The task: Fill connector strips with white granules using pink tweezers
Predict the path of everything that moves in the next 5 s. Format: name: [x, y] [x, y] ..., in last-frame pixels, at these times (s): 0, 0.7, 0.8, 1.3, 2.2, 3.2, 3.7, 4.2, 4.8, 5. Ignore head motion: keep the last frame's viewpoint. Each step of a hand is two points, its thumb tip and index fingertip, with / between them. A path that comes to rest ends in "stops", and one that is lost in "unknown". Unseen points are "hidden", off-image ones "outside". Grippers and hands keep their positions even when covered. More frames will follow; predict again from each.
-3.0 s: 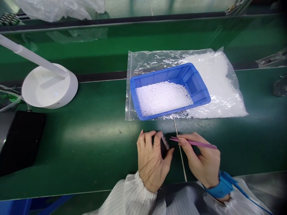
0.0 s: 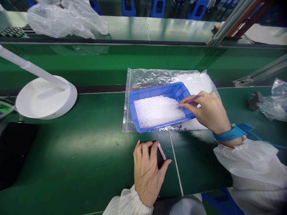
pink tweezers: [189, 101] [218, 135] [198, 144] [189, 149] [189, 150] [187, 151] [187, 150] [187, 150] [185, 150] [182, 149]
right hand: [181, 104]/[182, 104] [194, 136]/[194, 132] [185, 145]/[184, 142] [177, 149]/[175, 148] [176, 149]/[174, 149] [173, 150]/[173, 149] [174, 149]/[174, 149] [174, 149]/[174, 148] [172, 149]/[172, 148] [170, 148]/[170, 149]

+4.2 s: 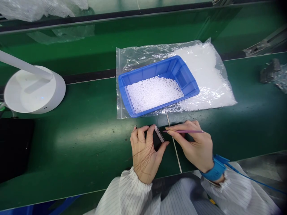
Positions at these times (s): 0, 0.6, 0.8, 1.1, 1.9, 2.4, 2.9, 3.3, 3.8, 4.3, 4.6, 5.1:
pink tweezers: [183, 131] [180, 131] [178, 130] [177, 130] [194, 78] [188, 79] [186, 79] [188, 78] [190, 77] [187, 79] [206, 72] [219, 97]
right hand: [169, 131]/[169, 130] [167, 131]/[167, 131] [165, 131]/[165, 132] [164, 131]/[165, 132] [179, 83]/[183, 84] [176, 84]/[180, 86] [174, 84]/[177, 85] [177, 83]/[181, 84] [179, 82]/[183, 85] [179, 83]/[183, 84] [188, 81]/[191, 81] [195, 104]/[197, 101]

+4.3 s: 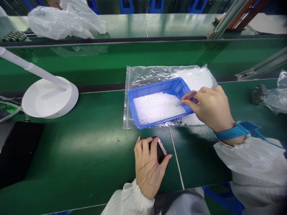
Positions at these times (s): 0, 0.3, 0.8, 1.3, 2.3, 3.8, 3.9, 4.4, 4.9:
pink tweezers: [189, 97] [205, 94] [218, 116] [187, 144] [174, 137] [167, 132] [171, 134] [166, 166] [168, 166]
connector strip with thin wires: [162, 146] [162, 147] [162, 147] [163, 147] [155, 148] stops
left hand: [165, 153]/[159, 139] [165, 153]/[159, 139] [166, 153]/[159, 139] [167, 153]/[159, 138] [161, 153]/[152, 139] [158, 164]/[142, 140] [157, 165]/[142, 141] [151, 166]/[144, 144] unknown
right hand: [182, 100]/[185, 101] [190, 99]/[193, 100] [197, 120]/[199, 118] [175, 145]/[174, 144] [165, 138]/[162, 135] [156, 136]/[154, 135] [163, 137]/[161, 134] [157, 164]/[153, 163] [157, 165]/[153, 164]

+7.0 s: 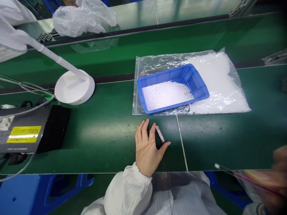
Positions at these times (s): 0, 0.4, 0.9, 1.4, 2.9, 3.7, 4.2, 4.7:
pink tweezers: hidden [201, 139] [184, 135] [184, 135] [186, 136] [190, 144] [176, 139] [178, 139]

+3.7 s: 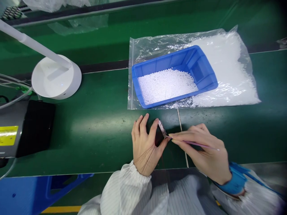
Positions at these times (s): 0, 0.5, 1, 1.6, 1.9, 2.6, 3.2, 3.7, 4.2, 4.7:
pink tweezers: [194, 143] [177, 137] [179, 137] [204, 140] [212, 141] [236, 145] [177, 135] [188, 137] [196, 139] [207, 142]
right hand: [176, 141]/[172, 140] [165, 135]/[163, 134] [168, 137]/[165, 136] [186, 139]/[183, 135] [190, 142]/[188, 138] [208, 140]/[205, 134] [176, 136]/[176, 139] [185, 139]/[186, 141] [190, 141]/[190, 142] [196, 145]/[198, 147]

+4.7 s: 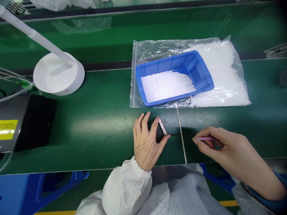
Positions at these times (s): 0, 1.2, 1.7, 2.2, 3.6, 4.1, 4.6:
pink tweezers: [204, 139] [208, 128] hidden hidden [176, 144] stops
left hand: [167, 133]/[159, 119] [173, 133]/[170, 127] [172, 128]/[175, 132] [171, 143]/[161, 114] [165, 138]/[163, 119] stops
right hand: [194, 141]/[196, 143] [198, 128]/[199, 131] unknown

